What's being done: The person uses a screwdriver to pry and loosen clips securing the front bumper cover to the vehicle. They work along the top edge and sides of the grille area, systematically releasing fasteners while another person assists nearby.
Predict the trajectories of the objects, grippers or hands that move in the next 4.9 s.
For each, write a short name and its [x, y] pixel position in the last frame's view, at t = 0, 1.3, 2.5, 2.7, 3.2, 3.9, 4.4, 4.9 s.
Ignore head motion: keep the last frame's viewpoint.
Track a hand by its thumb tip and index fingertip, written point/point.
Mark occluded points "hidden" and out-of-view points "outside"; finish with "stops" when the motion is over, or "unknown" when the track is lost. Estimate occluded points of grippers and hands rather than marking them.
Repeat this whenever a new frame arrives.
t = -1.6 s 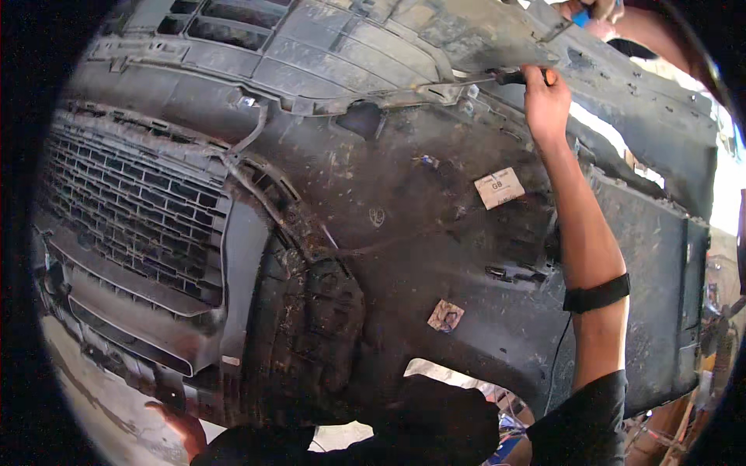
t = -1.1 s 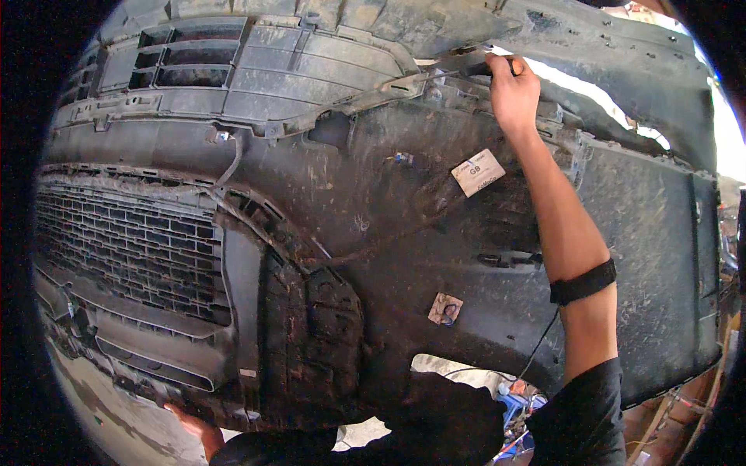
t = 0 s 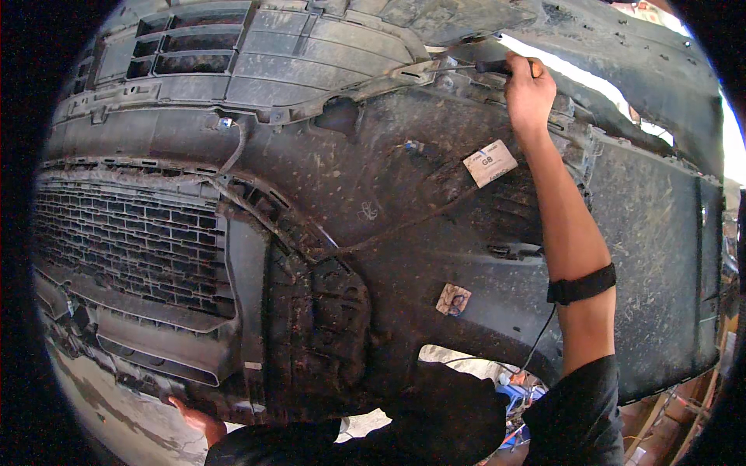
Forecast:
black and orange screwdriver: [485, 66] [460, 55] [479, 54] [479, 50] [476, 56] [474, 49] [474, 44] [479, 54]
right hand: [515, 57]/[511, 66] [490, 50]/[474, 39] [486, 36]/[500, 49] [483, 34]/[492, 33] [484, 49]/[494, 34] [481, 39]/[481, 27] [478, 42]/[488, 26] [476, 43]/[493, 26]

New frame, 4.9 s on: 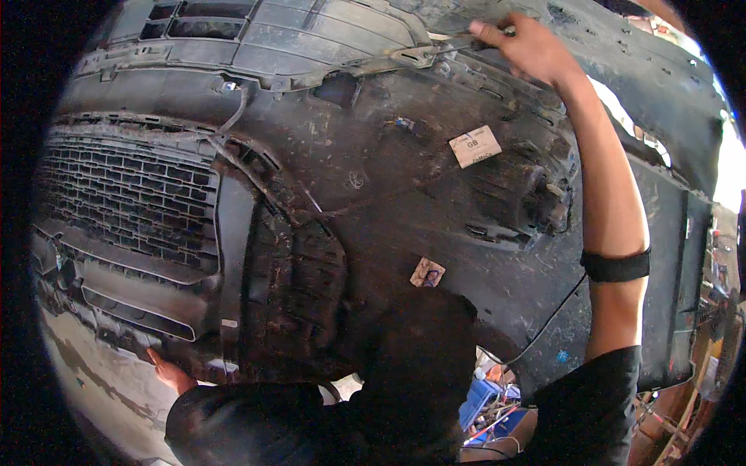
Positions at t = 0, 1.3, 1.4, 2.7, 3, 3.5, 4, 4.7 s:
black and orange screwdriver: [478, 44] [480, 44] [480, 44] [515, 60] [489, 79] [251, 257] [261, 243] [270, 265]
left hand: [149, 349]/[155, 347] [157, 354]/[151, 347] [156, 353]/[152, 348] [151, 347]/[167, 348] [146, 356]/[129, 367] [194, 351]/[200, 336] [212, 344]/[213, 341] [204, 330]/[207, 323]
right hand: [475, 33]/[496, 20] [492, 30]/[502, 28] [496, 33]/[507, 30] [437, 51]/[451, 45] [367, 96]/[379, 88] [203, 360]/[211, 348] [215, 337]/[188, 315] [209, 326]/[162, 285]

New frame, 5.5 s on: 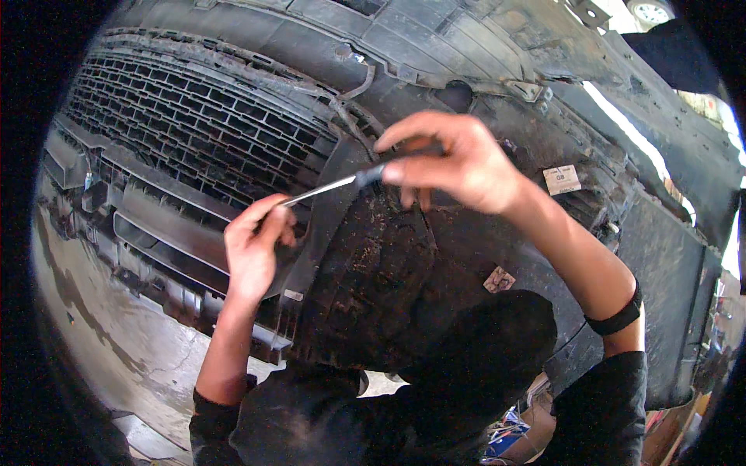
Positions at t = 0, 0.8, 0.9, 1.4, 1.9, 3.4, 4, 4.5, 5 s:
black and orange screwdriver: [366, 177] [450, 61] [450, 61] [455, 62] [437, 59] [440, 57] [433, 53] [430, 48] [443, 58]
left hand: [282, 206]/[290, 197] [335, 237]/[346, 218] [335, 238]/[346, 219] [333, 239]/[346, 220] [305, 241]/[320, 220] [285, 214]/[285, 206] [289, 212]/[288, 207] stops
right hand: [388, 172]/[384, 156] [458, 49]/[476, 53] [458, 48]/[474, 52] [471, 47]/[478, 63] [431, 55]/[445, 54] [446, 56]/[459, 51] [446, 52]/[437, 45] [431, 40]/[439, 34] [444, 61]/[453, 47]

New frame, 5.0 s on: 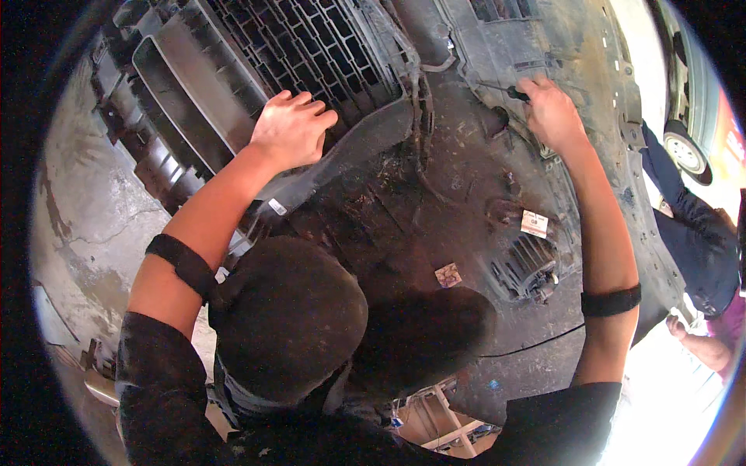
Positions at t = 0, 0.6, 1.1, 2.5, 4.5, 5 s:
black and orange screwdriver: [514, 92] [513, 91] [513, 90] [515, 91] [535, 114] [518, 110]
right hand: [515, 95]/[526, 89] [511, 93]/[521, 87] [519, 98]/[519, 82] [530, 90]/[531, 87] [512, 98]/[511, 98] [479, 81]/[481, 83]

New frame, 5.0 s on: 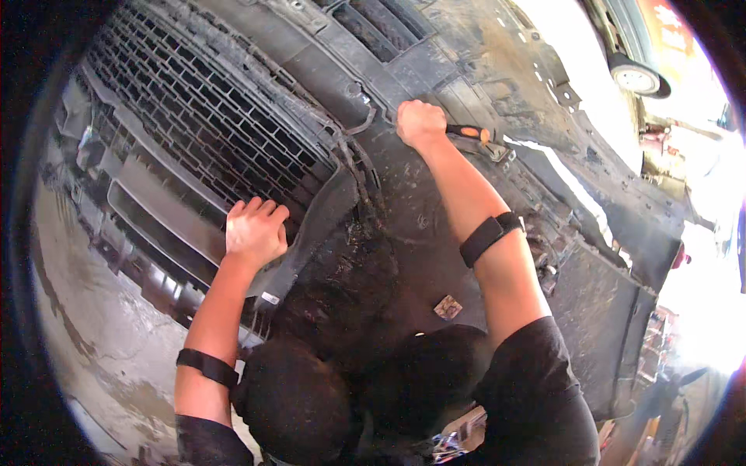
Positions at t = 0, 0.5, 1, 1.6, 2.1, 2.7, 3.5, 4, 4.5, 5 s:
black and orange screwdriver: [452, 129] [395, 217] [410, 234] [436, 238] [380, 251] [515, 161] [519, 108] [524, 111] [519, 108] [517, 110]
left hand: [275, 226]/[276, 221] [293, 226]/[309, 218] [317, 252]/[325, 260] [335, 276]/[336, 270] [325, 253]/[329, 262] [358, 188]/[374, 182] [354, 184]/[358, 173] stops
right hand: [406, 119]/[410, 119] [313, 269]/[314, 262] [332, 277]/[338, 270] [361, 274]/[365, 264] [390, 262]/[398, 249] [525, 151]/[528, 168] [529, 105]/[530, 115] [535, 106]/[534, 118] [527, 105]/[531, 110] [521, 109]/[522, 118]

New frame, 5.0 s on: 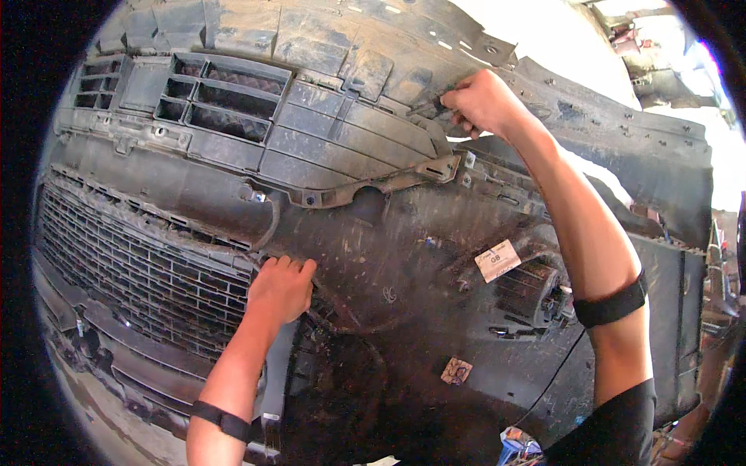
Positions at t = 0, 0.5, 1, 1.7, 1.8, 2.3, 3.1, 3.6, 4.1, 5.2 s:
black and orange screwdriver: [442, 104] [449, 104] [427, 96] [444, 99] [442, 98] [432, 91] [415, 81] [418, 84] [431, 86] [433, 90]
right hand: [445, 101]/[454, 110] [464, 106]/[460, 100] [426, 92]/[436, 78] [449, 87]/[454, 79] [447, 95]/[460, 87] [433, 89]/[435, 96] [417, 83]/[428, 94] [434, 94]/[435, 94] [432, 88]/[435, 83] [440, 78]/[449, 76]

